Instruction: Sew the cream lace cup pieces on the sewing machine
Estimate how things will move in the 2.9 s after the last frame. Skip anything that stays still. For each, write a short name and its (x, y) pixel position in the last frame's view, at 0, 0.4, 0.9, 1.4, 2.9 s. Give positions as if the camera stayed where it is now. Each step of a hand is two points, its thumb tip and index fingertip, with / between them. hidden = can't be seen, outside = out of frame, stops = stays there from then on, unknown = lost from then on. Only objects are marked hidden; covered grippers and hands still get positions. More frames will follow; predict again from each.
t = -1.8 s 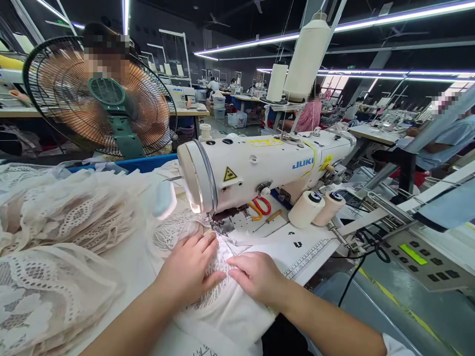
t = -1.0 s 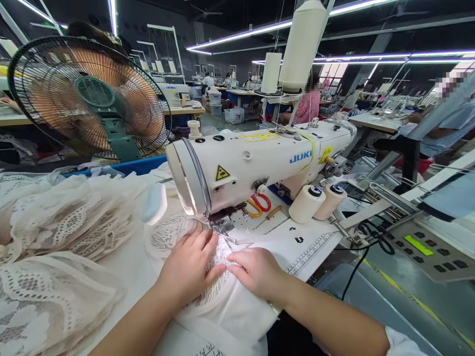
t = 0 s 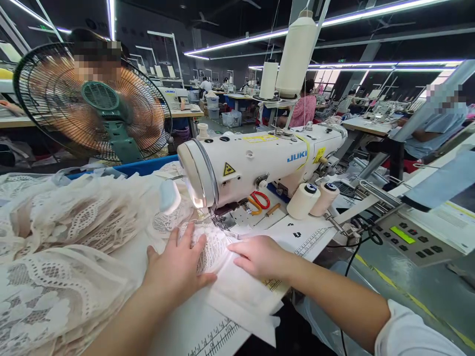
cream lace bra piece: (212, 255) (205, 242) (198, 239) (199, 240) (210, 249)
left hand: (209, 270)/(202, 237) (203, 266)/(198, 230) (202, 280)/(196, 234) (203, 280)/(196, 235) (198, 254)/(194, 227)
right hand: (235, 262)/(228, 253) (231, 257)/(224, 245) (231, 257)/(224, 247) (232, 256)/(225, 246) (224, 256)/(222, 237)

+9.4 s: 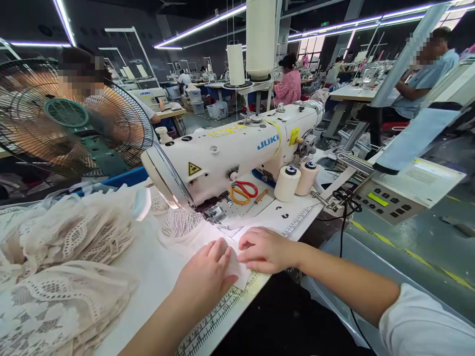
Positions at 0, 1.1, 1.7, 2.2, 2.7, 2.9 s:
cream lace bra piece: (194, 233) (181, 223) (171, 219) (164, 215) (156, 212) (155, 212)
left hand: (232, 275)/(232, 254) (230, 273)/(230, 256) (219, 257)/(217, 250) (214, 252)/(214, 243) (210, 247)/(211, 238) (205, 244)/(205, 233)
right hand: (245, 270)/(238, 265) (236, 258)/(232, 253) (225, 252)/(224, 243) (220, 253)/(219, 238) (224, 250)/(225, 243) (224, 251)/(221, 241)

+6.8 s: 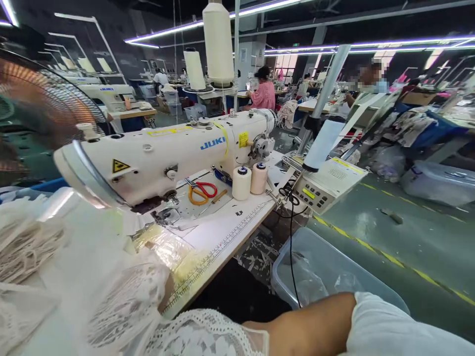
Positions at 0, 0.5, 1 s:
cream lace bra piece: hidden outside (156, 345)

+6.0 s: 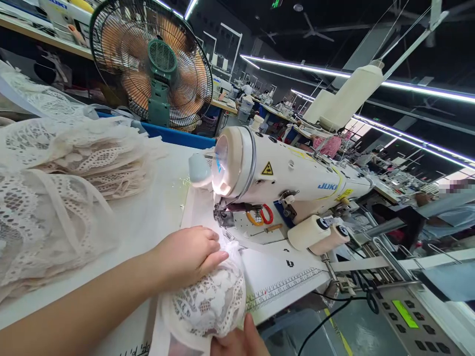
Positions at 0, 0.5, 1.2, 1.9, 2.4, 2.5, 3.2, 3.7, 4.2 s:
cream lace bra piece: (202, 292) (196, 252) (202, 273) (199, 270) (193, 290) (194, 293) (190, 290) (182, 284) (178, 287)
left hand: (226, 251)/(216, 262) (242, 307)/(260, 299) (216, 245)/(218, 234) (215, 244)/(214, 228) (200, 276)/(210, 239) (198, 276)/(209, 241) (206, 262)/(208, 236) (193, 248)/(209, 253) (208, 262)/(213, 260)

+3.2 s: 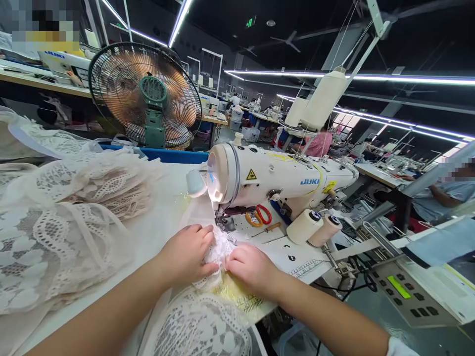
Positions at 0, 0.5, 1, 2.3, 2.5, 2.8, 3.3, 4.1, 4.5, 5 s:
cream lace bra piece: (202, 292) (194, 287) (191, 290) (188, 279) (187, 276) (184, 272) (194, 274) (203, 268) (204, 265) (203, 253)
left hand: (213, 265)/(213, 242) (200, 254)/(215, 257) (215, 265)/(220, 263) (208, 236)/(211, 230) (209, 232)/(211, 232) (228, 274)/(212, 278) (199, 236)/(204, 237) (214, 232)/(210, 237) (213, 235)/(206, 235) (196, 272)/(199, 228)
right hand: (229, 269)/(230, 272) (228, 268)/(221, 268) (226, 272)/(219, 267) (221, 263)/(213, 251) (227, 263)/(220, 257) (235, 272)/(230, 264) (222, 271)/(215, 278) (231, 260)/(224, 260) (230, 258)/(226, 258) (236, 265)/(224, 257)

